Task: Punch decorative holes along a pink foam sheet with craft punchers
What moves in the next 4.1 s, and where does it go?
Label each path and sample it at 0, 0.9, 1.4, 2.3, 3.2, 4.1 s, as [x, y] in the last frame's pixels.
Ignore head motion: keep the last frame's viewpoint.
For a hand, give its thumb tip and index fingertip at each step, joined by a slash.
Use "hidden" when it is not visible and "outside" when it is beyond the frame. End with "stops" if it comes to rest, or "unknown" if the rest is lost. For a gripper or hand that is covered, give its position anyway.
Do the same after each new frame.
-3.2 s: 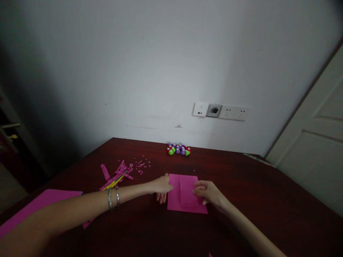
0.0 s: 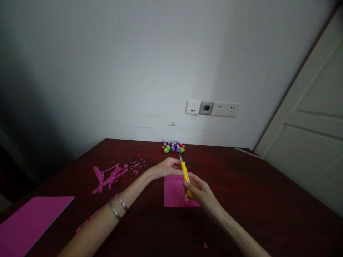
yellow utility knife: [186, 177] [199, 178] [201, 180] [214, 192] [197, 208] [197, 208]
small pink sheet with punched border: [182, 191] [186, 192] [186, 201] [186, 223] [189, 237] [190, 236]
left hand: [185, 175]/[188, 171] [179, 187]/[177, 180] unknown
right hand: [186, 182]/[183, 179] [199, 181]/[199, 189] [199, 182]/[197, 188] [216, 199]/[213, 203] [200, 214]/[193, 212] [198, 212]/[192, 212]

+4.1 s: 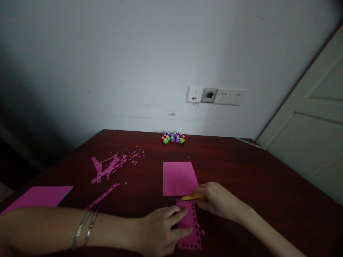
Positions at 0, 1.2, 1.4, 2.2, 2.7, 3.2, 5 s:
left hand: [174, 248]/[192, 231] [174, 248]/[192, 231] [174, 248]/[192, 231] [170, 223]/[181, 210] [171, 226]/[182, 211] [169, 229]/[182, 211] [175, 224]/[184, 209]

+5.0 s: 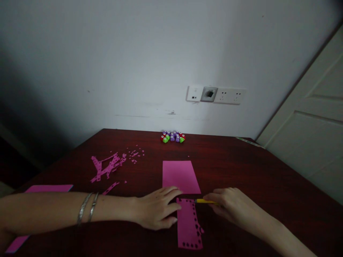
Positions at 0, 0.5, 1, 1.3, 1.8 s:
yellow utility knife: hidden hidden [209, 205] [206, 207] [202, 214]
left hand: [175, 223]/[184, 208] [175, 232]/[189, 213] [178, 228]/[189, 213] [183, 219]/[188, 207] [184, 220]/[191, 204]

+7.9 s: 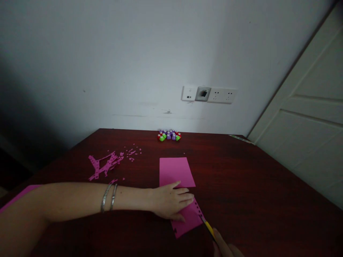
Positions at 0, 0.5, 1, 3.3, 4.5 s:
yellow utility knife: hidden hidden [230, 201] [111, 175] [111, 175]
small pink sheet with punched border: [186, 217] [187, 217] [186, 216] [183, 188] [180, 151]
left hand: [185, 219]/[195, 201] [186, 223]/[195, 202] [197, 188]/[199, 184] [123, 170]/[121, 163] [177, 147]/[179, 151]

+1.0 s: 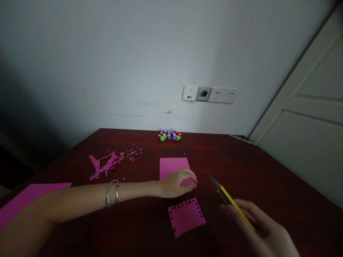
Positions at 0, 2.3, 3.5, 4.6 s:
yellow utility knife: [232, 202] [111, 174] stops
small pink sheet with punched border: [186, 216] [183, 188] [180, 150] [176, 158]
left hand: [197, 188]/[200, 184] [124, 169]/[122, 163] [178, 147]/[180, 151] [185, 161]/[183, 179]
right hand: [229, 206]/[223, 199] [195, 184]/[190, 175] [191, 158]/[190, 162] [189, 162]/[184, 170]

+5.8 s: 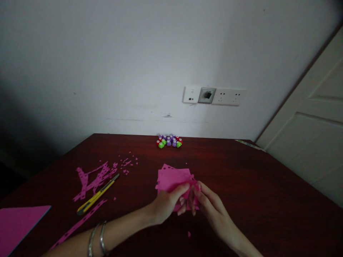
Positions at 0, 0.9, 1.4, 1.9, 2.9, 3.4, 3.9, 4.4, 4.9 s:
small pink sheet with punched border: [175, 183] [177, 179] [175, 178] [174, 178] [184, 204] [175, 196] [172, 210] [172, 207] [172, 210]
left hand: [188, 184]/[188, 206] [191, 182]/[190, 189] [191, 181]/[192, 198] [189, 181]/[190, 198] [194, 217]/[193, 214] [184, 183]/[183, 188] [185, 200]/[183, 207] [182, 197]/[179, 204] [185, 202]/[178, 206]
right hand: [195, 191]/[186, 198] [194, 189]/[194, 199] [192, 191]/[191, 202] [192, 193]/[188, 201] [200, 184]/[196, 186] [191, 185]/[194, 195] [187, 192]/[188, 206] [188, 193]/[189, 206] [189, 197]/[183, 203]

